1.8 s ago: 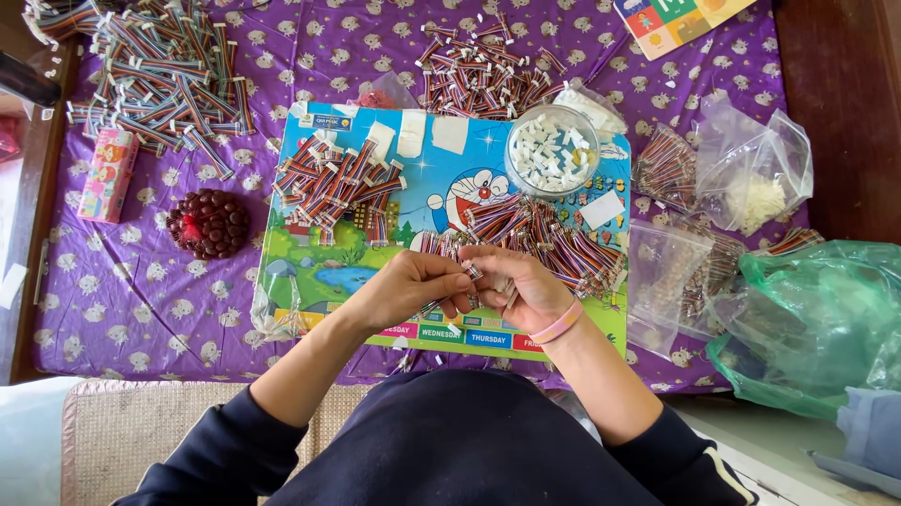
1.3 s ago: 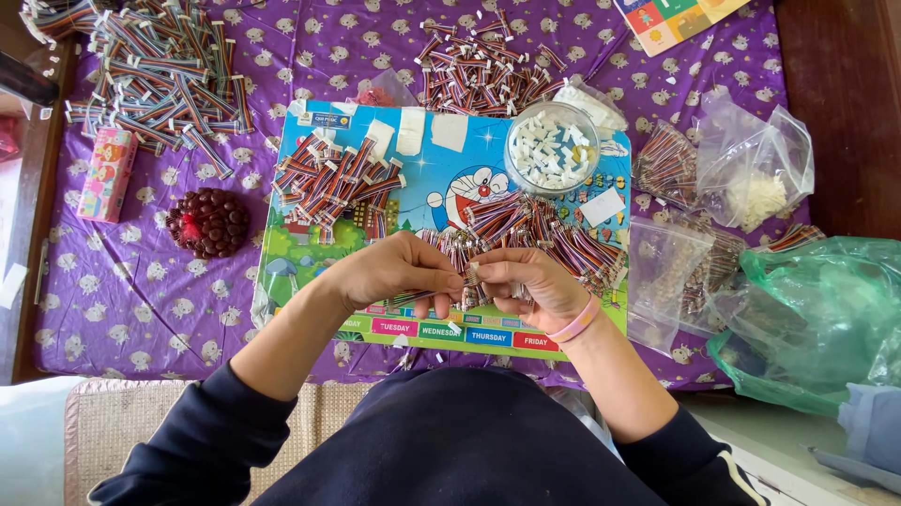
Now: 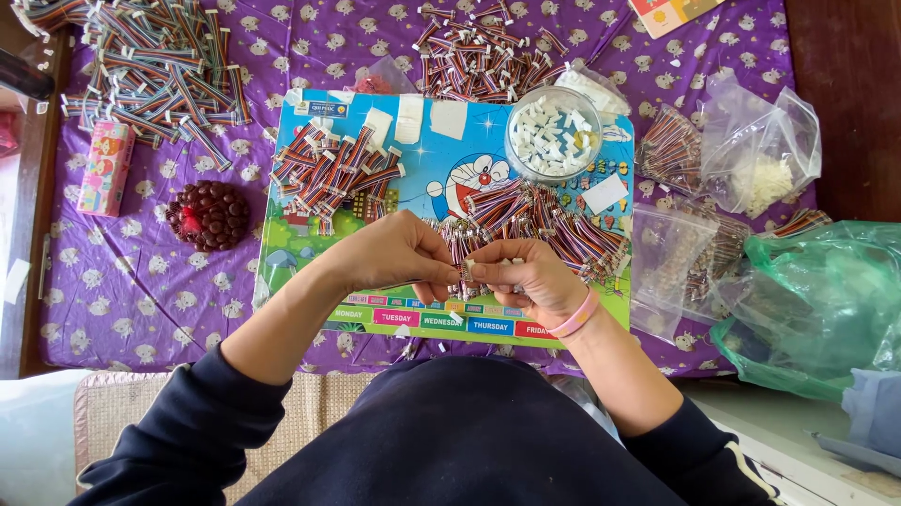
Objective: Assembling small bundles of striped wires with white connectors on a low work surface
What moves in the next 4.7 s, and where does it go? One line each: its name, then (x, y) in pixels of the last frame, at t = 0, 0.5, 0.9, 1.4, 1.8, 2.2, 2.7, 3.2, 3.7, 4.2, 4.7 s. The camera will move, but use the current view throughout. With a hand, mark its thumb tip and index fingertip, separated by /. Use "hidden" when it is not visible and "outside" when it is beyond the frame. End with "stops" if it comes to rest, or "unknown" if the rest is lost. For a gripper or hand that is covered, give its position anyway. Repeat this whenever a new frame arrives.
striped wire bundle: (429, 275) (435, 272) (440, 265) (447, 259) (454, 260) (454, 259) (449, 252) (372, 137) stops
striped wire bundle: hidden hidden hidden hidden hidden hidden hidden hidden (437, 262) (443, 229) (458, 284)
handful of small white connectors: (517, 287) (519, 287) (507, 262) (504, 258) (504, 262) (504, 261) (498, 260) (526, 259) hidden hidden hidden
left hand: (453, 279)/(458, 283) (460, 275)/(464, 281) (459, 262)/(462, 273) (445, 256)/(449, 273) (451, 251)/(448, 272) (450, 253)/(443, 285) (450, 250)/(444, 267) (420, 227)/(410, 230) (442, 252)/(437, 263) (462, 249)/(459, 263) (479, 256)/(486, 265)
right hand: (472, 271)/(465, 263) (476, 271)/(471, 262) (469, 265)/(468, 256) (466, 261)/(466, 254) (464, 263)/(465, 256) (467, 263)/(467, 257) (460, 256)/(461, 250) (513, 219)/(496, 228) (437, 264)/(438, 278) (450, 269)/(452, 268) (468, 231)/(466, 236)

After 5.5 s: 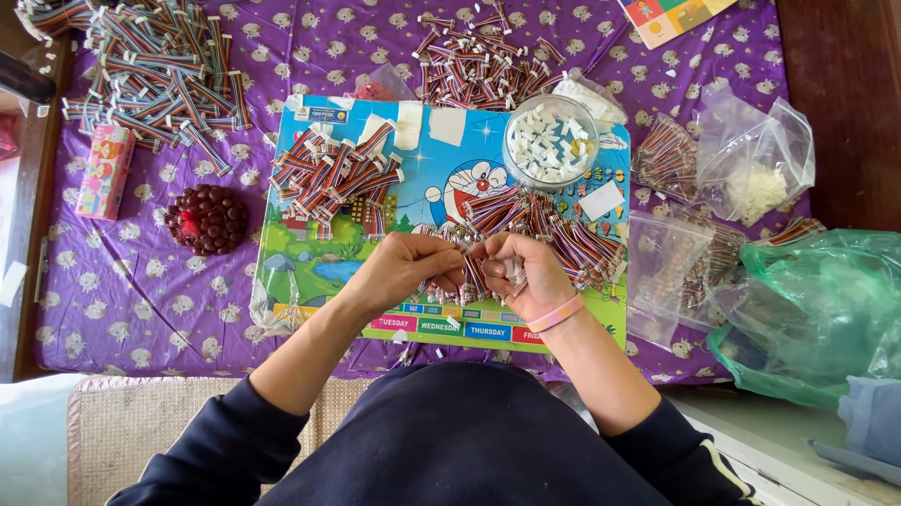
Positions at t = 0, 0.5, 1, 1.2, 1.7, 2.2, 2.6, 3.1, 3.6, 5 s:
striped wire bundle: (474, 274) (451, 285) (428, 297) (422, 293) (418, 289) (417, 287) (416, 288) (417, 291) (417, 290) (424, 293)
handful of small white connectors: (514, 270) (508, 287) (521, 290) (523, 291) (521, 292) (524, 294) (522, 294) (522, 297) (522, 298) (517, 303)
left hand: (461, 254)/(469, 266) (470, 273)/(476, 284) (461, 291)/(465, 297) (456, 288)/(460, 294) (454, 285)/(457, 293) (453, 286)/(459, 292) (452, 284)/(458, 289) (450, 289)/(456, 298) stops
right hand: (495, 252)/(487, 245) (476, 259)/(468, 257) (479, 273)/(468, 263) (480, 276)/(468, 262) (477, 278)/(466, 261) (478, 280)/(467, 262) (478, 281)/(466, 263) (477, 284)/(465, 266) stops

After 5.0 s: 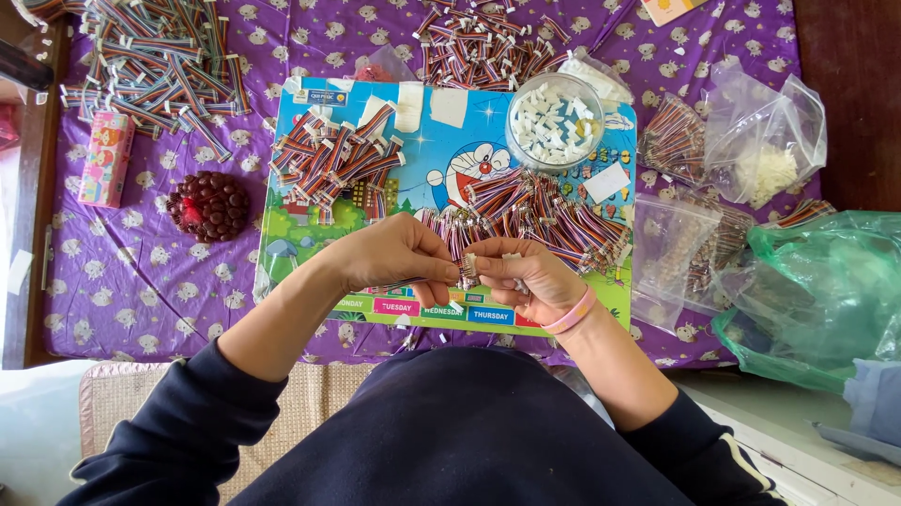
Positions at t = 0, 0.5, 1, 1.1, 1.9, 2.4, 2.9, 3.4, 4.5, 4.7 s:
striped wire bundle: (425, 275) (432, 274) (438, 269) (438, 270) (437, 263) (441, 253) (452, 257) (455, 264) (339, 138) (339, 138)
handful of small white connectors: (520, 285) (519, 285) (513, 256) (514, 256) (510, 257) (517, 251) (518, 254) (512, 262) hidden hidden
left hand: (455, 275)/(457, 282) (456, 273)/(460, 281) (458, 268)/(462, 280) (460, 270)/(462, 283) (455, 261)/(459, 274) (448, 237)/(458, 255) (454, 253)/(459, 268) (454, 254)/(459, 269) (439, 234)/(433, 244) (447, 234)/(439, 247)
right hand: (477, 268)/(466, 255) (480, 264)/(468, 253) (472, 262)/(468, 250) (477, 263)/(469, 252) (464, 263)/(464, 254) (471, 254)/(470, 245) (474, 257)/(472, 246) (466, 263)/(467, 254) (485, 243)/(481, 262) (437, 273)/(447, 286)

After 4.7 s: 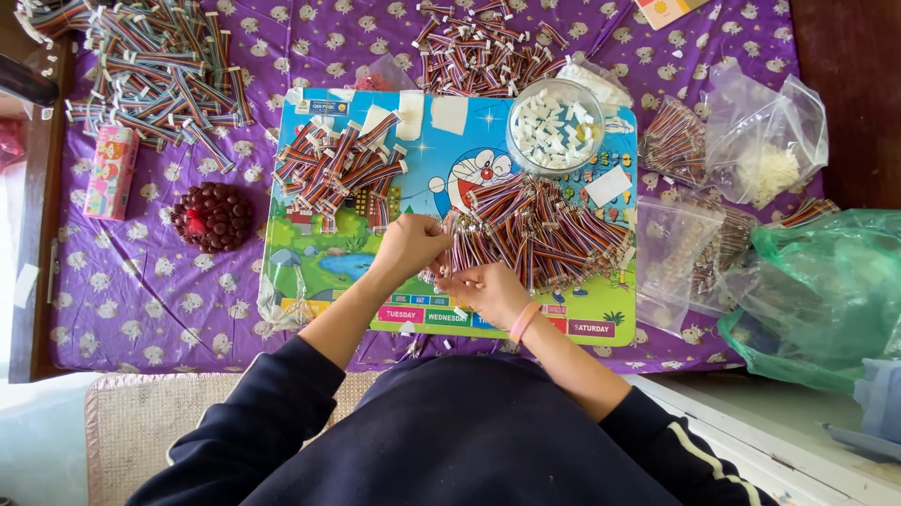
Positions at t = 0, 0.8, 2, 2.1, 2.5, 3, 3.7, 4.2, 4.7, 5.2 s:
striped wire bundle: (441, 261) (482, 251) (466, 285) (464, 282) (483, 239) (465, 271) (445, 275) (443, 277) (447, 274) (454, 259)
handful of small white connectors: hidden hidden hidden hidden (515, 258) (518, 278) (534, 285) (534, 288) (526, 262) (518, 255)
left hand: (451, 241)/(443, 254) (479, 244)/(476, 257) (498, 256)/(499, 267) (496, 252)/(499, 264) (477, 242)/(485, 245) (477, 268)/(490, 269) (472, 272)/(475, 278) (470, 275)/(476, 282) (469, 272)/(474, 281) (470, 248)/(481, 268)
right hand: (442, 281)/(451, 293) (494, 267)/(498, 276) (490, 230)/(484, 235) (489, 231)/(485, 235) (508, 246)/(490, 235) (493, 247)/(484, 239) (501, 266)/(489, 260) (500, 270)/(489, 261) (490, 270)/(482, 259) (479, 251)/(480, 244)

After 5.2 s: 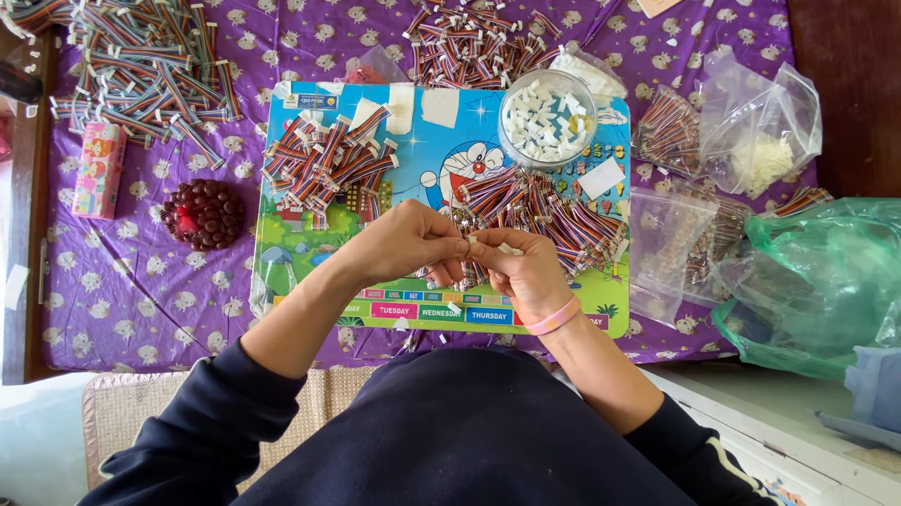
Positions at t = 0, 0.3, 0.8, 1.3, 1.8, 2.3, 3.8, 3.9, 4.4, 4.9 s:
striped wire bundle: (445, 256) (449, 251) (453, 250) (459, 234) (461, 231) (463, 228) (461, 229) (444, 213) (325, 110) (325, 110)
left hand: (460, 245)/(471, 265) (450, 246)/(456, 267) (450, 246)/(447, 267) (462, 233)/(455, 238) (453, 238)/(443, 242) (453, 237)/(449, 240) (460, 241)/(452, 243) (437, 213)/(437, 211) (481, 225)/(468, 223) (494, 230)/(480, 230)
right hand: (470, 248)/(471, 240) (467, 248)/(467, 242) (460, 253)/(461, 249) (471, 235)/(472, 232) (477, 234)/(473, 228) (480, 233)/(476, 228) (474, 240)/(472, 233) (479, 227)/(471, 229) (513, 242)/(522, 267) (506, 261)/(515, 286)

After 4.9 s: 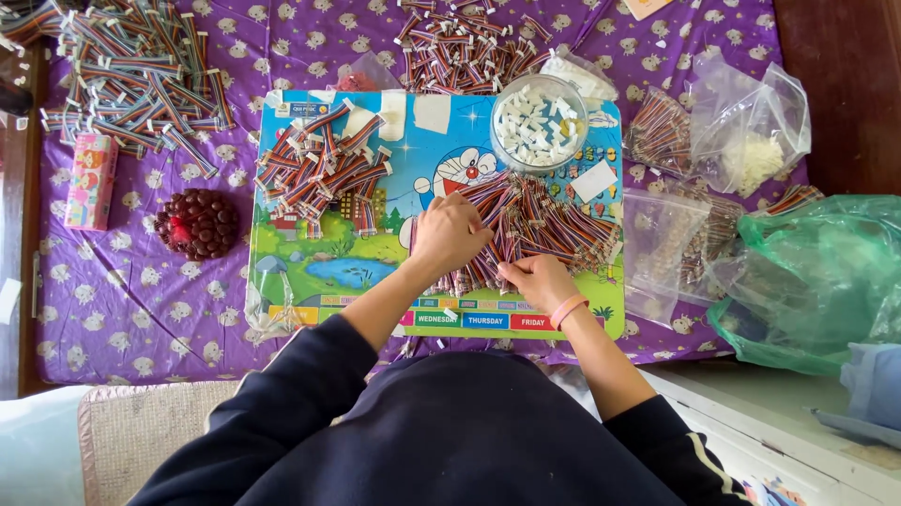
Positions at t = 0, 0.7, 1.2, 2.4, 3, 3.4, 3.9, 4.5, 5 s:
striped wire bundle: hidden (478, 248) (444, 233) (437, 285) (448, 238) (435, 272) (418, 263) (396, 264) (391, 264)
left hand: (488, 236)/(475, 237) (463, 230)/(462, 242) (439, 232)/(458, 247) (463, 268)/(466, 281) (448, 237)/(454, 243) (450, 270)/(458, 279) (438, 255)/(446, 265) (429, 264)/(434, 272) (428, 262)/(434, 271)
right hand: (501, 267)/(510, 291) (506, 267)/(514, 296) (441, 248)/(454, 271) (434, 224)/(436, 252) (462, 212)/(442, 214) (457, 249)/(439, 234) (455, 246)/(446, 227) (462, 249)/(446, 234) (459, 255)/(445, 234)

